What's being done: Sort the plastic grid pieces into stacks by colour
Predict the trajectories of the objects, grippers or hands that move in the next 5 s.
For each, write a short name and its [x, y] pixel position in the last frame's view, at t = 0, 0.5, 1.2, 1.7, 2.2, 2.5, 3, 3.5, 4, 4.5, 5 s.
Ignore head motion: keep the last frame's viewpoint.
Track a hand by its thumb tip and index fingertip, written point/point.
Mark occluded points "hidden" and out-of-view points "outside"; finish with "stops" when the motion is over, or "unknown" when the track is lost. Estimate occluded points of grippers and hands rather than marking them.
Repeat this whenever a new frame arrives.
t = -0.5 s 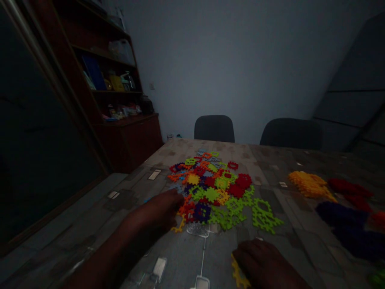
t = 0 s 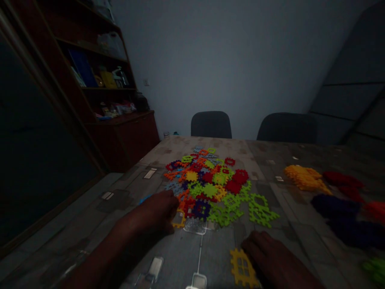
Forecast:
yellow window grid piece: [243, 267] [248, 265] [249, 261] [251, 255] [255, 256] [255, 256] [253, 255] [254, 257] [254, 256] stops
yellow arch frame piece: [178, 219] [195, 234] [225, 261] stops
yellow arch frame piece: [220, 193] [220, 193] [220, 193] [220, 193] [220, 193] [220, 193] [220, 193] [214, 199] [216, 198] [219, 204] [222, 227]
solid yellow toothed piece: [191, 176] [191, 176] [191, 176] [191, 176] [194, 176] [200, 176] [199, 192] stops
right hand: [254, 281]/[242, 258] outside/[247, 255] [264, 283]/[245, 252] [267, 276]/[247, 245] [269, 281]/[248, 241] [266, 279]/[247, 242] [267, 279]/[247, 243] [267, 280]/[247, 244] [268, 278]/[247, 243] [268, 276]/[249, 246] [267, 275]/[249, 245]

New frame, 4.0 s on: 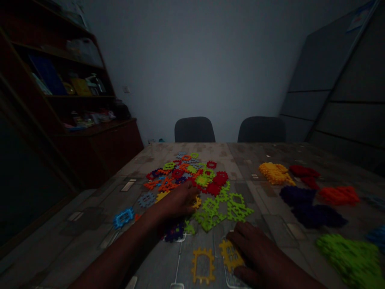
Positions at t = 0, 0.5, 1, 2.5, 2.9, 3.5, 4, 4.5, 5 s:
yellow arch frame piece: [196, 202] [199, 208] [201, 232] [205, 263] [205, 264] [209, 285] stops
yellow window grid piece: hidden hidden [195, 200] [195, 200] [195, 200] [197, 201] [198, 200] [235, 246] [234, 246]
purple square frame piece: hidden hidden [185, 194] [185, 194] [185, 194] hidden hidden hidden [216, 245]
left hand: [192, 210]/[199, 199] [198, 202]/[202, 198] [199, 222]/[203, 217] outside/[219, 243] [199, 284]/[216, 243] [192, 210]/[199, 201] [197, 209]/[204, 190] [231, 266]/[236, 224] [221, 267]/[225, 236]
right hand: [244, 274]/[226, 242] [243, 271]/[227, 245] [243, 270]/[227, 244] [245, 276]/[227, 240] [247, 275]/[229, 244] [250, 272]/[230, 239] [253, 268]/[236, 230] [253, 246]/[241, 228] [240, 266]/[232, 245]

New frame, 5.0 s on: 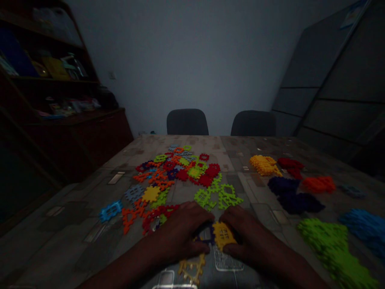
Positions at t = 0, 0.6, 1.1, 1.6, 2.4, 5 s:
yellow window grid piece: [224, 237] [224, 238] [225, 238] [225, 238] [225, 240] [296, 167]
yellow arch frame piece: [193, 252] [193, 252] [196, 255] [200, 259] [196, 256] hidden
yellow arch frame piece: [192, 269] [192, 269] [211, 277] [201, 257] [198, 254] hidden
yellow window grid piece: [223, 234] [224, 235] [224, 235] [225, 235] [226, 237] [297, 165]
purple square frame piece: [206, 234] [186, 202] [181, 196] [181, 196] [181, 196] hidden
left hand: [210, 252]/[215, 224] [183, 210]/[194, 194] [204, 273]/[210, 260] [186, 265]/[211, 239] [181, 264]/[203, 241] unknown
right hand: [229, 250]/[222, 232] [231, 253]/[223, 231] [232, 254]/[224, 234] [232, 256]/[223, 230] [232, 259]/[225, 234] [297, 171]/[297, 167]

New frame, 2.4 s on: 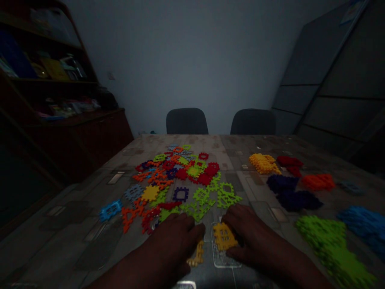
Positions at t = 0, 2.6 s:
yellow window grid piece: [224, 238] [296, 165]
yellow window grid piece: [224, 234] [296, 163]
right hand: [231, 256]/[224, 231] [296, 169]/[297, 165]

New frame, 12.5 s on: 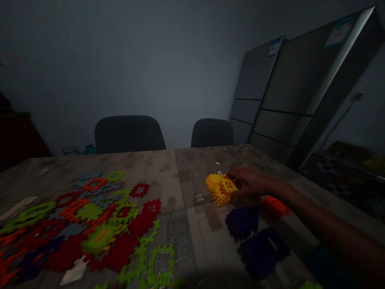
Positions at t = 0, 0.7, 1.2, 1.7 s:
yellow arch frame piece: hidden [176, 234] [202, 204] [204, 215]
yellow arch frame piece: hidden [176, 232] [202, 203] [204, 213]
right hand: [234, 196]/[229, 184] [233, 188]/[229, 183] [233, 191]/[232, 195] [211, 219]/[220, 219]

